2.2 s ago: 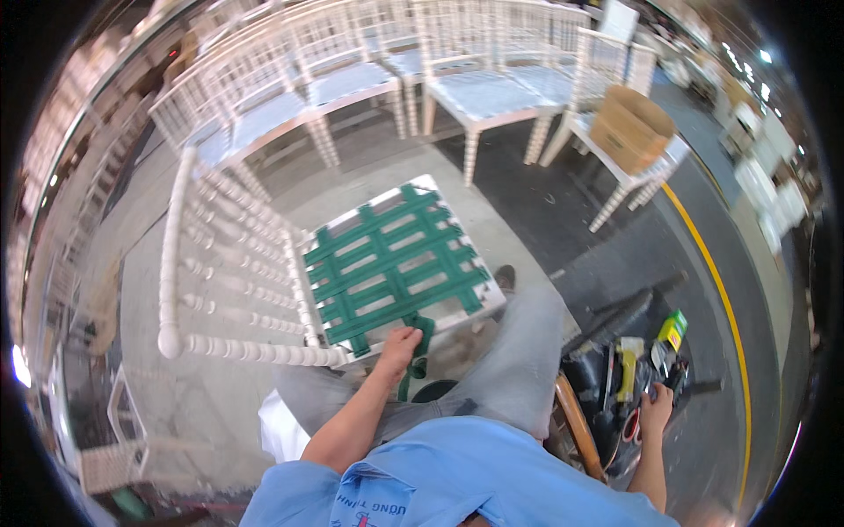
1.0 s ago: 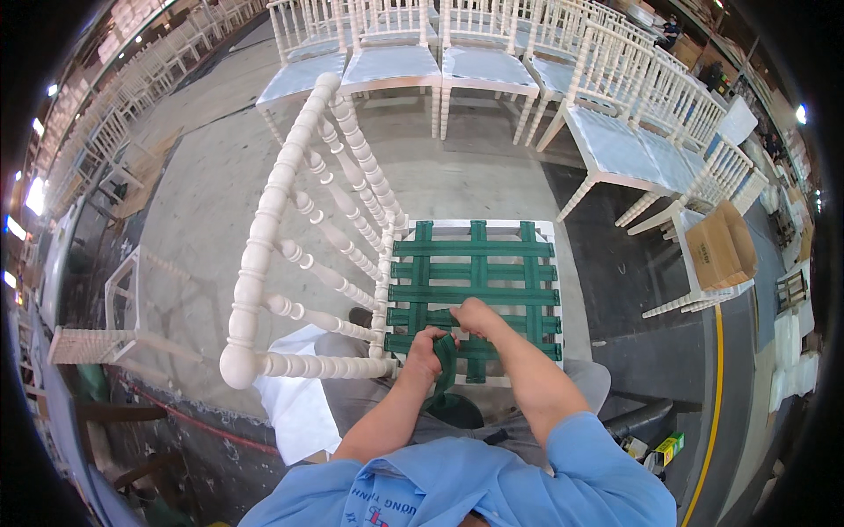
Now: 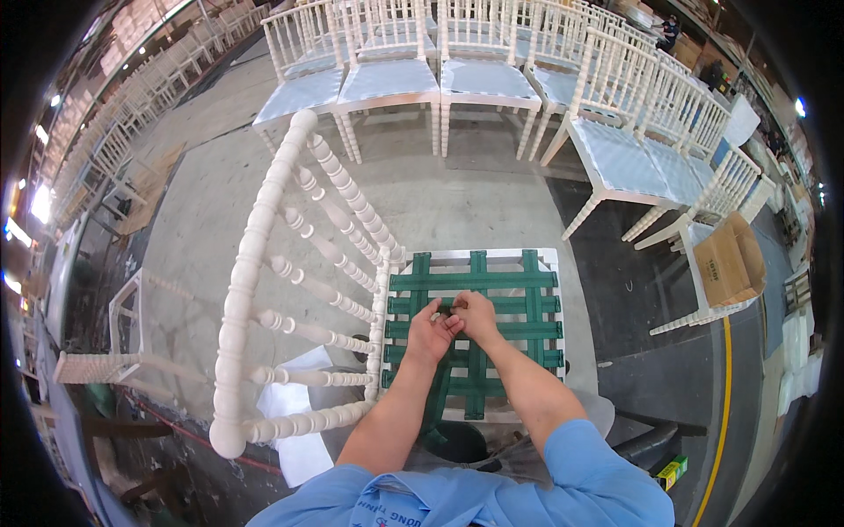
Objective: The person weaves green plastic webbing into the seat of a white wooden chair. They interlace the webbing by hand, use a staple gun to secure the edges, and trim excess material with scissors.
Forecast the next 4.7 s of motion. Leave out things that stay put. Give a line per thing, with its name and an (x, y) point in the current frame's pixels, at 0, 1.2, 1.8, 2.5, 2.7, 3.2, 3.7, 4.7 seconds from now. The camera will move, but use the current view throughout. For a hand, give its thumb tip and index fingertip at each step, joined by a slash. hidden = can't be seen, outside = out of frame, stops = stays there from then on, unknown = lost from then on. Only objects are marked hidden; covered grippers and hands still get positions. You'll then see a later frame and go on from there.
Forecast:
green webbing strap: (439, 375) (448, 322) (438, 353) (453, 348) (450, 350) (452, 349) (452, 349) (452, 338)
left hand: (433, 302)/(441, 297) (428, 359)/(423, 354) (429, 404)/(426, 390) (444, 420)/(441, 418) (437, 349)/(437, 338) (448, 289)/(448, 291) (445, 284)/(445, 284) (437, 284)/(431, 271)
right hand: (453, 308)/(457, 303) (471, 246)/(471, 258) (476, 289)/(474, 294) (460, 261)/(456, 268) (461, 268)/(461, 268) (458, 288)/(458, 281) (463, 288)/(462, 278) (451, 256)/(454, 256)

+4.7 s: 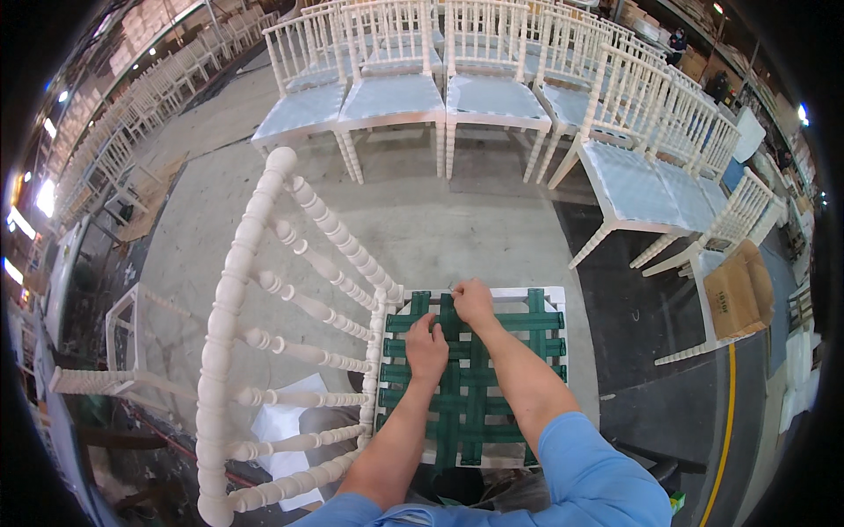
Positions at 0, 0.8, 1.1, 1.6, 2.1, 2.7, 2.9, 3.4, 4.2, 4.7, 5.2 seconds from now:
green webbing strap: (451, 379) (444, 397) (452, 401) (446, 404) (450, 410) (456, 410) (454, 411) (457, 407) (461, 409) (459, 403) (443, 407)
yellow pneumatic staple gun: outside outside outside outside (618, 483) (462, 313) (454, 314) (451, 314) (451, 319) (476, 324) (650, 517)
left hand: (437, 325)/(431, 310) (445, 320)/(438, 298) (456, 317)/(449, 295) (449, 313)/(445, 290) (454, 316)/(451, 292) (455, 317)/(455, 293) (453, 318)/(454, 294) (451, 317)/(452, 296) (447, 315)/(448, 303) (448, 312)/(449, 301) (438, 329)/(436, 316)
right hand: (452, 292)/(456, 293) (565, 339)/(563, 334) (653, 513)/(659, 510) (612, 520)/(622, 516) (637, 443)/(639, 432) (459, 284)/(463, 293) (453, 286)/(460, 298) (450, 289)/(456, 297) (447, 292)/(454, 298) (471, 293)/(476, 301) (650, 493)/(655, 490)

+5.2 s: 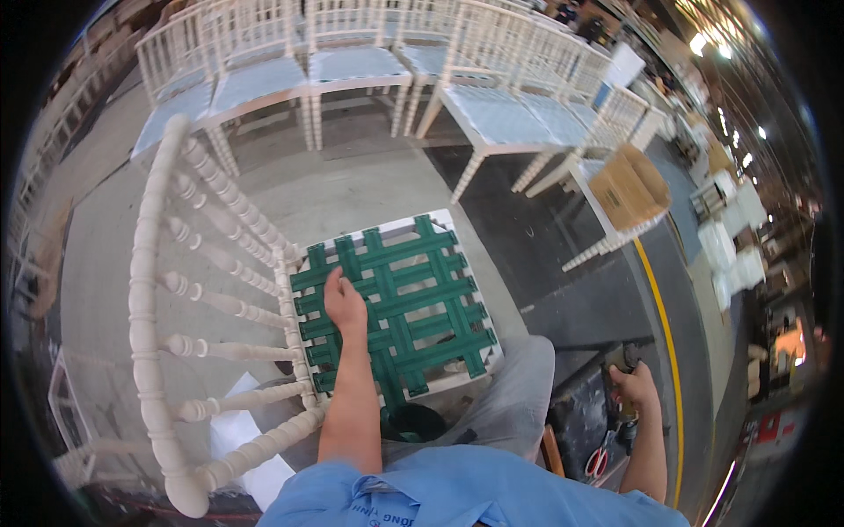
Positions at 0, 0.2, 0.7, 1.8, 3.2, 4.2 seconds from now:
green webbing strap: (380, 353) (380, 353) (380, 353) (380, 353) (384, 341) (397, 387)
yellow pneumatic staple gun: (622, 385) (624, 422) (599, 413) stops
left hand: (345, 276)/(340, 265) (404, 346)/(407, 340) (421, 438)/(414, 437) (428, 464)/(444, 454) (389, 352)/(376, 356) (428, 427)/(425, 427)
right hand: (611, 369)/(614, 366) (617, 402)/(621, 394) (597, 407)/(602, 409) (555, 434)/(547, 449) (550, 424)/(540, 442) (382, 348)/(372, 363)

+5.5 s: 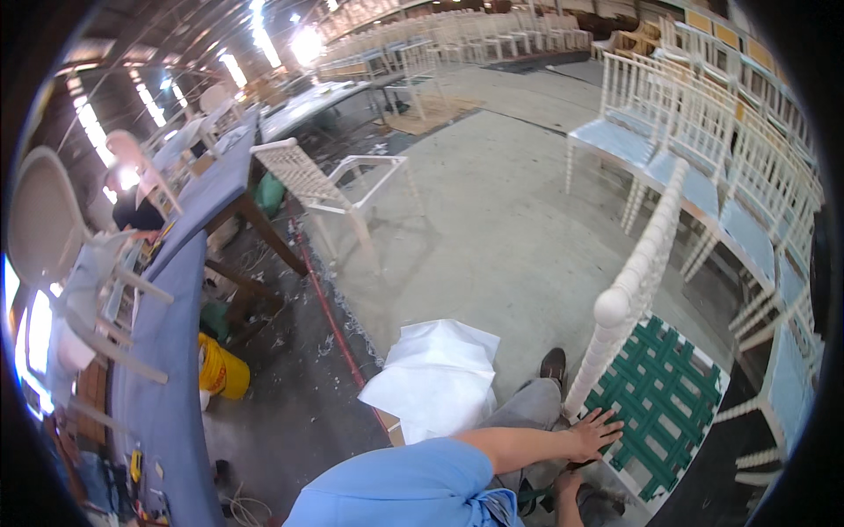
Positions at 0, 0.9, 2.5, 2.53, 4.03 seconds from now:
green webbing strap: (580, 461) (593, 457) (560, 444) (554, 447) (585, 402)
left hand: (601, 462)/(625, 434) (604, 458)/(638, 433) (567, 444)/(569, 452) (562, 444)/(564, 452) (590, 418)/(601, 426)
right hand: (570, 458)/(567, 456) (592, 460)/(580, 453) (600, 433)/(591, 425) (599, 433)/(589, 426) outside

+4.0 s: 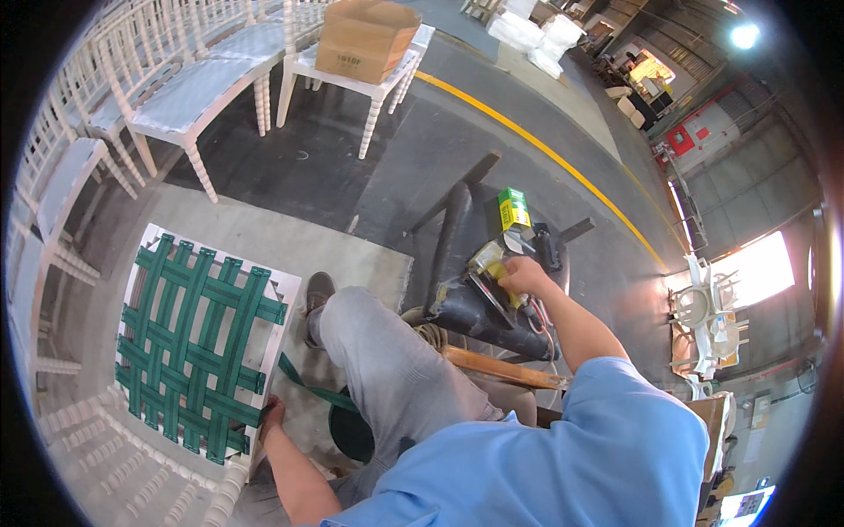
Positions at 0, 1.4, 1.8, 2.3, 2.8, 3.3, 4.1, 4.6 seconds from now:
green webbing strap: (237, 411) (260, 375) (258, 369) (258, 369) (274, 400) (254, 424) (258, 412) (256, 411)
yellow pneumatic staple gun: (494, 274) (275, 437) (271, 440) (280, 435) (325, 413) (285, 424) (267, 435) (271, 442)
left hand: (247, 403)/(248, 388) (246, 397)/(255, 394) (244, 391)/(248, 383) (263, 381)/(273, 373) (303, 412)/(301, 401) (220, 401)/(233, 396) (223, 392)/(235, 388) (221, 393)/(233, 387)
right hand: (501, 281)/(508, 268) (262, 421)/(265, 404) (262, 427)/(264, 406) (268, 409)/(275, 395) (295, 390)/(304, 380) (268, 414)/(278, 402) (256, 425)/(257, 406) (255, 425)/(258, 412)

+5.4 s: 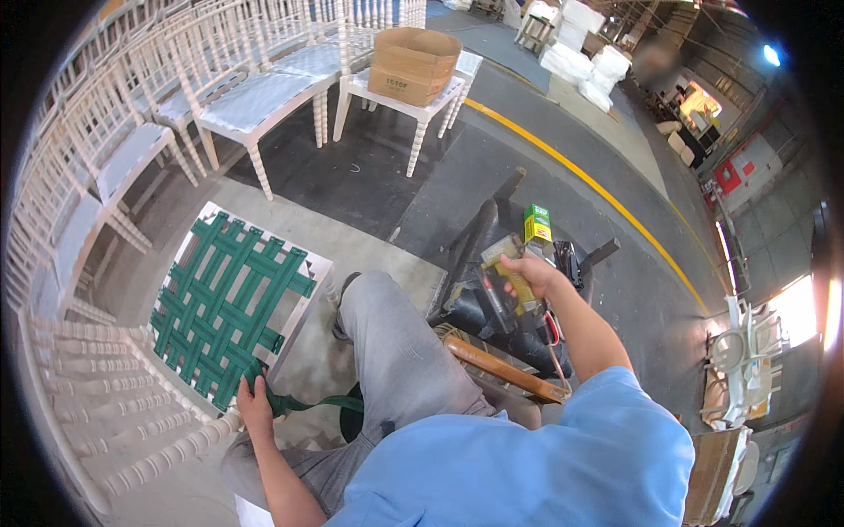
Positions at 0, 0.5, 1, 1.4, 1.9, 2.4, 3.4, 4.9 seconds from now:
green webbing strap: (274, 398) (274, 404) (279, 389) (266, 388) (265, 391) (256, 386) (301, 382) (315, 372)
red-handled scissors: (551, 324) (551, 324) (580, 329) (368, 317) (283, 351) (314, 296) (552, 314) (552, 314)
left hand: (258, 375)/(258, 368) (253, 382)/(242, 380) (266, 374)/(260, 371) (240, 362)/(250, 366) (242, 365)/(254, 373) (238, 368)/(248, 366) (299, 379)/(294, 377) (287, 355)/(288, 346)
right hand: (498, 257)/(496, 263) (542, 301)/(549, 303) (579, 320)/(577, 301) (400, 322)/(389, 283) (303, 357)/(282, 345) (325, 312)/(310, 288) (441, 279)/(438, 262) (297, 308)/(295, 295)

